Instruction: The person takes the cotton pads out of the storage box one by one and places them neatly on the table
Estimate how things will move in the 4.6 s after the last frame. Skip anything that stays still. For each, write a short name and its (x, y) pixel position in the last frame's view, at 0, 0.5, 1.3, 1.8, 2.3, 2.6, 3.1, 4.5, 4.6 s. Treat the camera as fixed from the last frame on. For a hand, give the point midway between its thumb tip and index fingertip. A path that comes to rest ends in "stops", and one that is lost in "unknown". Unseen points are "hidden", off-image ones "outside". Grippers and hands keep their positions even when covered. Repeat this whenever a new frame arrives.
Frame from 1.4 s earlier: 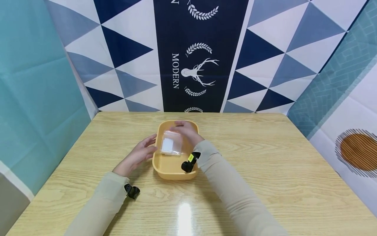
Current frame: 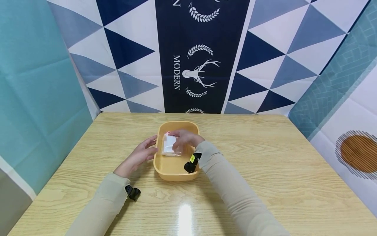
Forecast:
white cotton pad in clear zip bag: (171, 142) (173, 135) (179, 130) (188, 130) (198, 133) (204, 133) (213, 133) (214, 146) (214, 146)
right hand: (177, 143) (177, 137) (184, 131) (192, 131) (203, 134) (209, 135) (219, 135) (221, 148) (221, 148)

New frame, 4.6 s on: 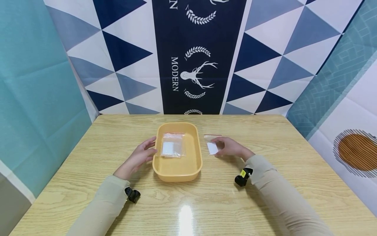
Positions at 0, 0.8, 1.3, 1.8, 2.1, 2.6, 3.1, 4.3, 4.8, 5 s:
right hand: (219, 148) (218, 141) (218, 135) (213, 130) (210, 128) (202, 126) (196, 125) (183, 121) (176, 127) (174, 131)

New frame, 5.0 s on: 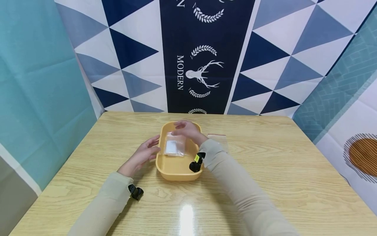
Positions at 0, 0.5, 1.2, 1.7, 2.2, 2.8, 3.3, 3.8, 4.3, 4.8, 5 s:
white cotton pad in clear zip bag: (174, 146) (174, 146) (173, 145) (173, 143) (173, 139) (175, 133) (180, 132) (184, 134) (189, 140) (201, 151) (207, 154)
right hand: (179, 130) (176, 136) (177, 146) (178, 145) (177, 140) (180, 134) (184, 133) (188, 135) (194, 142) (206, 152) (212, 155)

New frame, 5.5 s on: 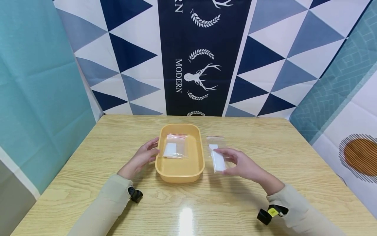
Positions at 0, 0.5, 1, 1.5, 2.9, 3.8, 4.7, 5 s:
white cotton pad in clear zip bag: (219, 161) (223, 169) (221, 178) (219, 177) (215, 178) stops
right hand: (223, 161) (229, 170) (228, 180) (225, 179) (222, 155) (209, 138) (200, 129) (196, 127)

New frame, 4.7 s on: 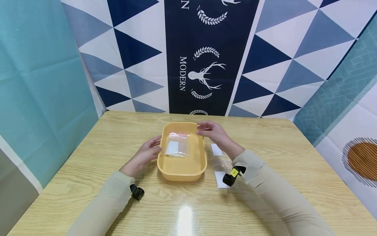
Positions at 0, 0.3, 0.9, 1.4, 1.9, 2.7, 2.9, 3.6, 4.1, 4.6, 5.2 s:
white cotton pad in clear zip bag: (176, 146) (176, 146) (176, 146) (176, 146) (176, 146) (173, 146) (174, 147) (175, 140) (176, 133) (181, 131) (193, 131)
right hand: (203, 128) (200, 126) (191, 120) (185, 120) (179, 130) (179, 146) (180, 147) (181, 141) (181, 135) (185, 131) (198, 132)

